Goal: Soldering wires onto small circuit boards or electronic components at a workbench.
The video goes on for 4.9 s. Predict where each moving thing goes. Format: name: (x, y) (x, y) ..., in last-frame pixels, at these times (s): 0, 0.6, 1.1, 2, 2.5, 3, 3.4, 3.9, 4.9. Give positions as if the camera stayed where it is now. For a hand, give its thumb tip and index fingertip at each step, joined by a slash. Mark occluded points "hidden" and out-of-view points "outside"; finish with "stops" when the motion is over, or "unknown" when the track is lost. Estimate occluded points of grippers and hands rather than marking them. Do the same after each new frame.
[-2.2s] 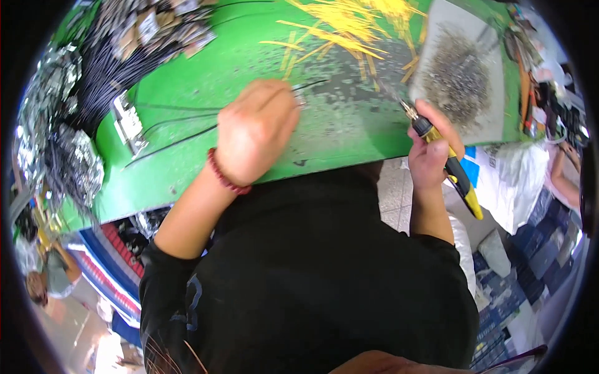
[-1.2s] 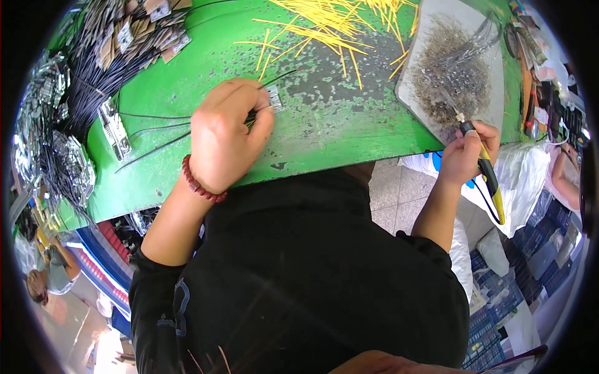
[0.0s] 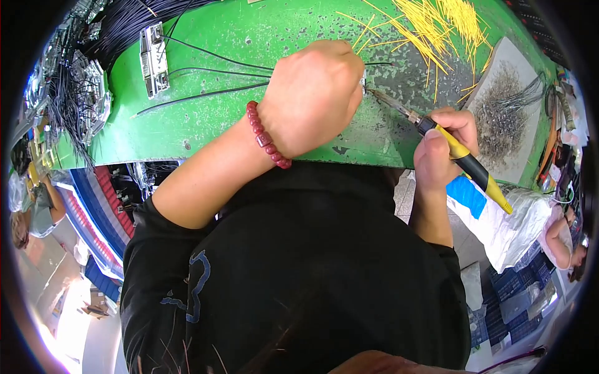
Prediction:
yellow and black soldering iron: (451, 145) (454, 146) (454, 145) (454, 149) (461, 128) (428, 97) (425, 115) (404, 116) (436, 117)
right hand: (431, 133)/(439, 118) (432, 131)/(444, 120) (434, 130)/(444, 118) (434, 132)/(445, 123) (438, 104)/(456, 77) (406, 79)/(405, 50) (387, 90)/(407, 66) (378, 101)/(376, 71) (399, 83)/(421, 63)

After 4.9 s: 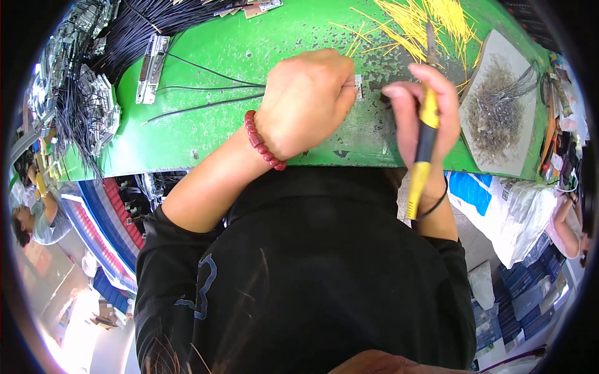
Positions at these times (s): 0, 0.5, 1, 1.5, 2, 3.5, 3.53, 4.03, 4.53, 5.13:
yellow and black soldering iron: (429, 114) (454, 141) (444, 137) (448, 138) (448, 138) (446, 139) (446, 137) (441, 130) (431, 115) (418, 149)
small circuit board: (358, 88) (360, 87) (359, 87) (358, 88) (359, 88) (367, 89) (368, 89) (365, 99) stops
long black wire: (243, 98) (249, 97) (246, 98) (243, 100) (238, 101) (221, 104) (210, 105) (205, 113) stops
left hand: (349, 86)/(342, 82) (344, 83)/(337, 82) (344, 82)/(336, 80) (343, 83)/(336, 81) (343, 80)/(335, 79) (347, 87)/(340, 86) (346, 81)/(340, 77) outside (330, 79)/(346, 65) (335, 79)/(353, 62)
right hand: (391, 85)/(411, 64) (440, 124)/(434, 104) (418, 122)/(424, 110) (427, 123)/(431, 113) (426, 124)/(430, 112) (429, 120)/(429, 89) (429, 118)/(428, 89) (425, 110)/(421, 85) (383, 94)/(410, 61) (358, 112)/(387, 96)

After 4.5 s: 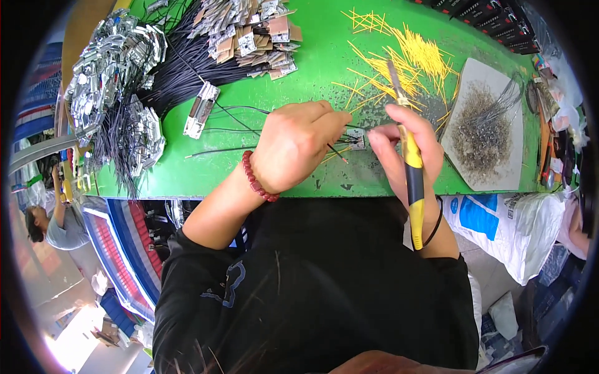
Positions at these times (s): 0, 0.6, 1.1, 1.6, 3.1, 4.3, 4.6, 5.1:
yellow and black soldering iron: (410, 148) (398, 173) (405, 143) (408, 147) (406, 149) (380, 158) (471, 178) (499, 196)
long black wire: (248, 148) (248, 148) (248, 148) (248, 148) (248, 148) (279, 117) stops
left hand: (335, 129)/(346, 118) (339, 129)/(351, 115) (349, 136)/(349, 128) (347, 137)/(344, 134) (344, 144)/(346, 142) (357, 146)/(356, 142) (352, 148)/(353, 146) (349, 150)/(350, 148)
right hand: (374, 137)/(389, 109) (354, 152)/(370, 137) (368, 135)/(381, 109) (369, 136)/(395, 106) (364, 142)/(381, 111) (366, 151)/(362, 124) (471, 180)/(464, 141) (496, 182)/(496, 175)

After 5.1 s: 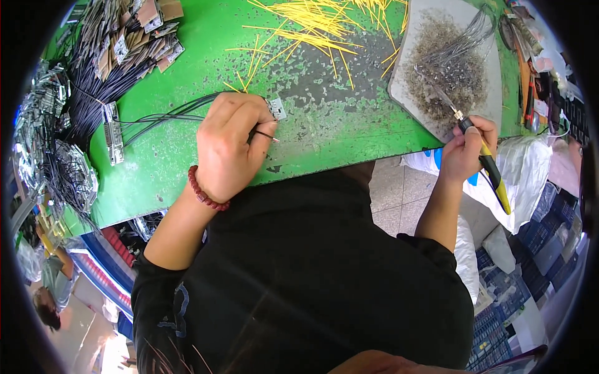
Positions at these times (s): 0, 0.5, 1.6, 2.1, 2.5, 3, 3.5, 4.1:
yellow and black soldering iron: (478, 144) (479, 143) (381, 154) (385, 153) (385, 153) (385, 151) (382, 147) (388, 146)
right hand: (472, 127)/(472, 118) (471, 127)/(472, 119) (349, 148)/(359, 128) (356, 148)/(365, 129) (356, 145)/(364, 127) (356, 143)/(364, 126) (352, 141)/(359, 123) (362, 136)/(367, 120)

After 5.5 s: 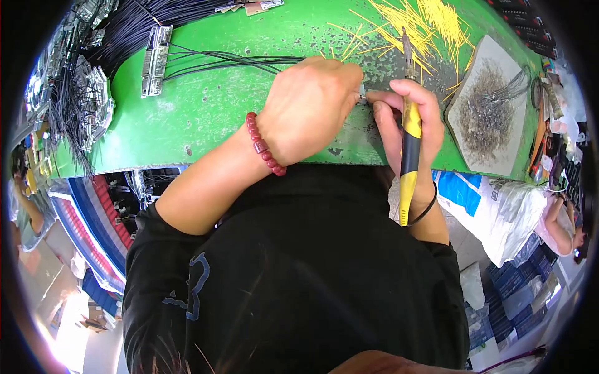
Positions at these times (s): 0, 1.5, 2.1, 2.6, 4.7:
yellow and black soldering iron: (411, 122) (406, 123) (403, 115) (452, 163) (441, 155)
right hand: (376, 102)/(393, 82) (373, 100)/(385, 83) (382, 92)/(385, 71) (448, 153)/(434, 117) (425, 142)/(429, 131)

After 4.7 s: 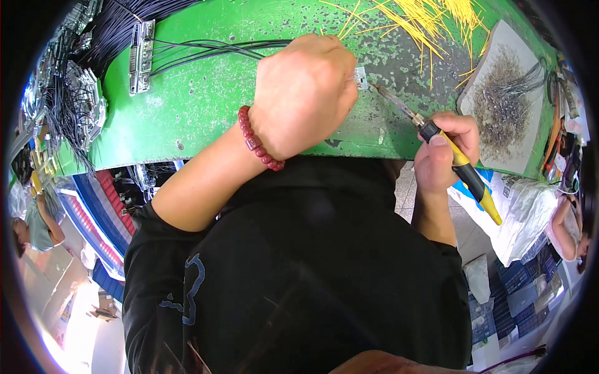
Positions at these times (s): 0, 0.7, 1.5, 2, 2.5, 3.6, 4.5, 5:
yellow and black soldering iron: (452, 151) (452, 148) (450, 146) (448, 143) (455, 150) (454, 149) hidden (543, 115)
long black wire: hidden (225, 51) (223, 51) (223, 50) hidden (277, 55) hidden hidden
black plastic housing: hidden hidden hidden hidden hidden hidden (520, 51) (441, 122)
right hand: (434, 134)/(439, 122) (433, 132)/(437, 119) (429, 131)/(433, 116) (427, 128)/(432, 114) (437, 134)/(439, 119) (445, 120)/(454, 100) unknown

